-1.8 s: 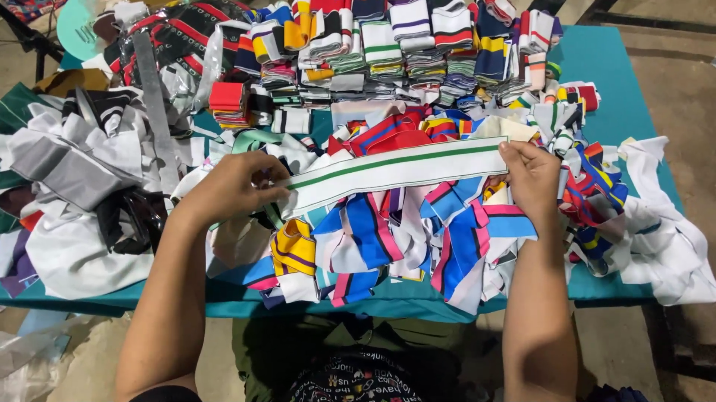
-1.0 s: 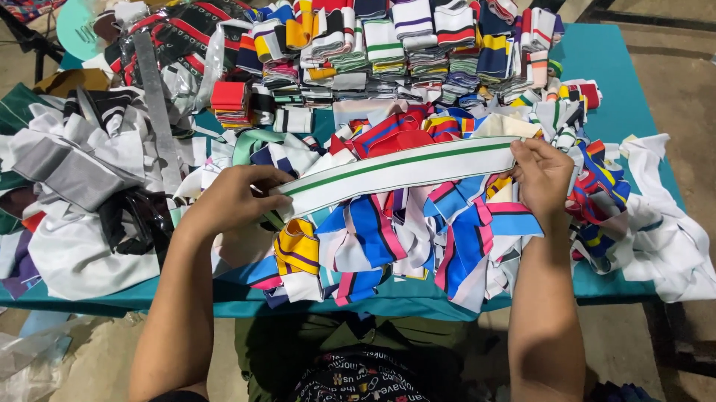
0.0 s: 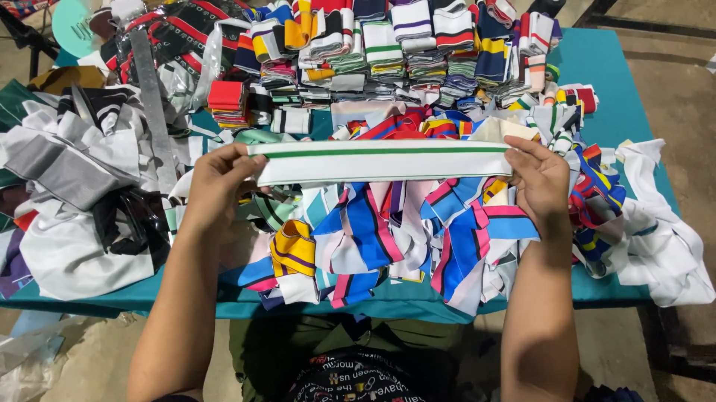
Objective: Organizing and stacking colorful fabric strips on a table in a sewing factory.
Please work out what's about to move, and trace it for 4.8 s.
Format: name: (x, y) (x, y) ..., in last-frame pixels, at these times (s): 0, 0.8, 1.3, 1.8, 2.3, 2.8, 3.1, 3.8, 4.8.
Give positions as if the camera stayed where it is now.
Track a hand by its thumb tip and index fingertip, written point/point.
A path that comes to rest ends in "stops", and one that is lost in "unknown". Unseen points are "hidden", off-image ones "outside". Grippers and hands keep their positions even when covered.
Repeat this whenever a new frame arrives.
white fabric strip with green stripe: (380, 161) (391, 149) (415, 153) (314, 171) (329, 168) (351, 173) (369, 178) (388, 157) (393, 179)
left hand: (266, 159)/(267, 160) (274, 122)/(272, 122) (305, 166)/(304, 163) (305, 158)/(308, 160) (305, 152)/(309, 162) (336, 169)/(345, 161) (331, 149)/(342, 144) (337, 152)/(346, 141) (348, 178)/(354, 170)
right hand: (510, 151)/(511, 135) (518, 148)/(530, 127) (517, 110)/(530, 92) (317, 153)/(310, 130) (334, 160)/(331, 137) (356, 190)/(332, 152) (375, 195)/(378, 182) (424, 162)/(415, 151) (427, 180)/(420, 169)

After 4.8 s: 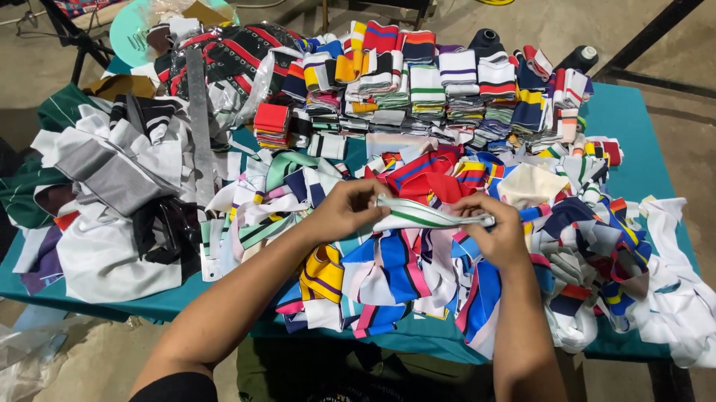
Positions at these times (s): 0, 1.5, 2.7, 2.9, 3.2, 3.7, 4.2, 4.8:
white fabric strip with green stripe: (427, 217) (433, 207) (428, 197) (423, 202) (389, 206) (386, 207) (376, 195) (366, 202)
left hand: (386, 212)/(394, 206) (379, 211)/(396, 202) (385, 195)/(398, 158) (392, 198)/(404, 162) (390, 203)/(399, 158) (354, 187)/(360, 150) (341, 171)/(341, 155) (350, 169)/(341, 174)
right hand: (458, 220)/(453, 209) (480, 189)/(488, 183) (489, 194)/(498, 171) (453, 216)/(464, 161) (384, 229)/(382, 162) (363, 199)/(357, 165) (359, 175)/(355, 168) (357, 181)/(355, 168)

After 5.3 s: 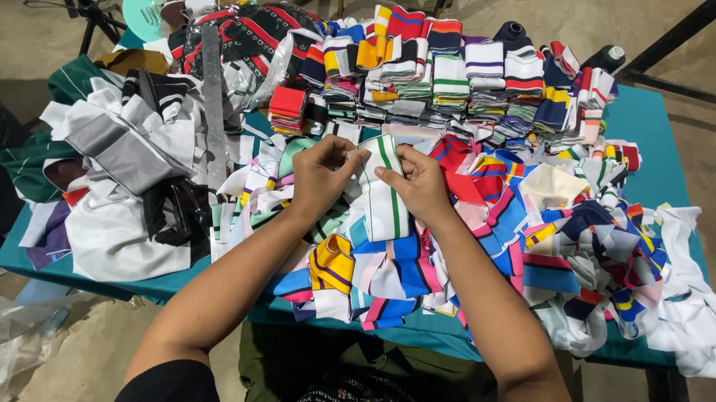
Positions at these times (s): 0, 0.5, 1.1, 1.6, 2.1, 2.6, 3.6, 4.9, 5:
white fabric strip with green stripe: (384, 190) (385, 189) (390, 188) (417, 221) (468, 245) (474, 246) (461, 194) (399, 164) (401, 169)
left hand: (365, 151)/(356, 149) (366, 149)/(365, 146) (392, 172)/(404, 158) (483, 274)/(495, 248) (503, 302)/(532, 271) (454, 240)/(447, 246) (357, 173)/(349, 178) (268, 134)/(270, 136) (262, 137)/(261, 140)
right hand: (375, 168)/(376, 157) (379, 170)/(381, 162) (424, 170)/(423, 180) (485, 241)/(469, 247) (510, 275)/(501, 285) (566, 274)/(555, 275) (572, 197)/(586, 196) (515, 172)/(525, 157) (529, 181)/(549, 165)

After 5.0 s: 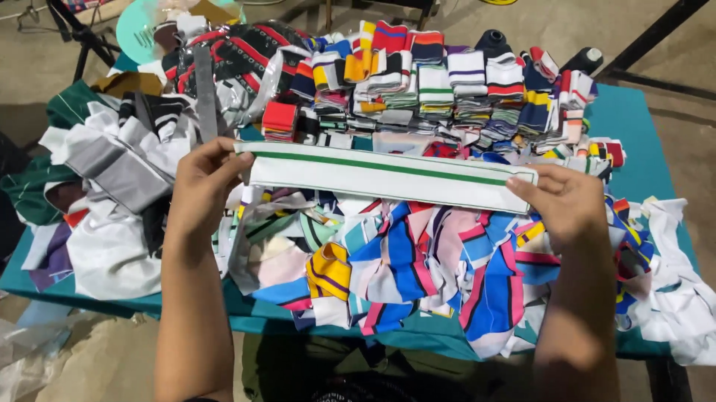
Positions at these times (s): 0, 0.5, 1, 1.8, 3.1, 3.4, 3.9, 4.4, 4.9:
white fabric strip with green stripe: (387, 178) (418, 188) (411, 203) (362, 213) (363, 212) (365, 214) (423, 234) (422, 243) (418, 227)
left hand: (251, 154)/(250, 156) (291, 184)/(283, 181) (297, 214)/(292, 211) (350, 210)/(346, 199) (356, 219)/(355, 212) (358, 215)/(363, 207) (396, 202)/(408, 188) (395, 215)/(410, 192) (391, 230)/(415, 209)
right hand: (510, 184)/(530, 167) (542, 186)/(538, 179) (521, 171)/(511, 171) (368, 192)/(367, 181) (368, 225)/(355, 213) (371, 228)/(371, 186) (417, 231)/(418, 223) (423, 258)/(422, 253) (441, 244)/(428, 225)

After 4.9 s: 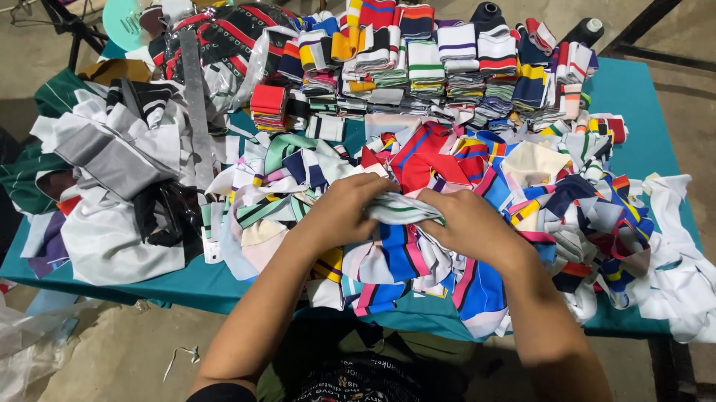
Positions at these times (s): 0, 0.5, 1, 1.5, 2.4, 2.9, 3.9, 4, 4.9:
white fabric strip with green stripe: (402, 209) (406, 204) (404, 198) (416, 205) (428, 188) (382, 214) (399, 168) (401, 170) (396, 175)
left hand: (374, 212)/(397, 190) (365, 201)/(381, 183) (361, 192)/(371, 175) (367, 191)/(373, 180) (388, 217)/(409, 205) (397, 182)/(387, 211) (382, 184)/(394, 178) stops
right hand: (425, 225)/(413, 207) (444, 223)/(430, 206) (445, 219)/(434, 209) (454, 213)/(444, 198) (466, 155)/(467, 149) (389, 211)/(385, 203) (400, 185)/(405, 177) (402, 186)/(408, 179) (400, 181)/(395, 171)

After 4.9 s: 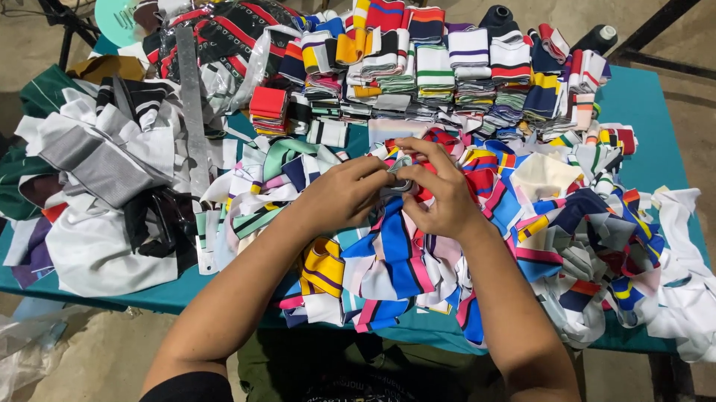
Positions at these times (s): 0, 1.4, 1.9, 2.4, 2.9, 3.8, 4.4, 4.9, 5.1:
white fabric strip with green stripe: (398, 183) (400, 177) (394, 181) (405, 194) (398, 190) (397, 201) (398, 186) (385, 180) (381, 178)
left hand: (379, 192)/(393, 184) (373, 180)/(389, 170) (396, 183)/(406, 180) (396, 189)/(411, 180) (392, 178)/(388, 172) (393, 192)/(389, 179) (397, 175)/(393, 169) (392, 173)/(377, 172) (381, 165)/(374, 173)
right hand: (402, 189)/(397, 179) (420, 175)/(421, 169) (404, 189)/(386, 153) (395, 193)/(397, 199) (396, 183)/(397, 197) (391, 183)/(392, 192) (400, 166)/(404, 179) (382, 182)/(379, 181) (373, 187)/(377, 181)

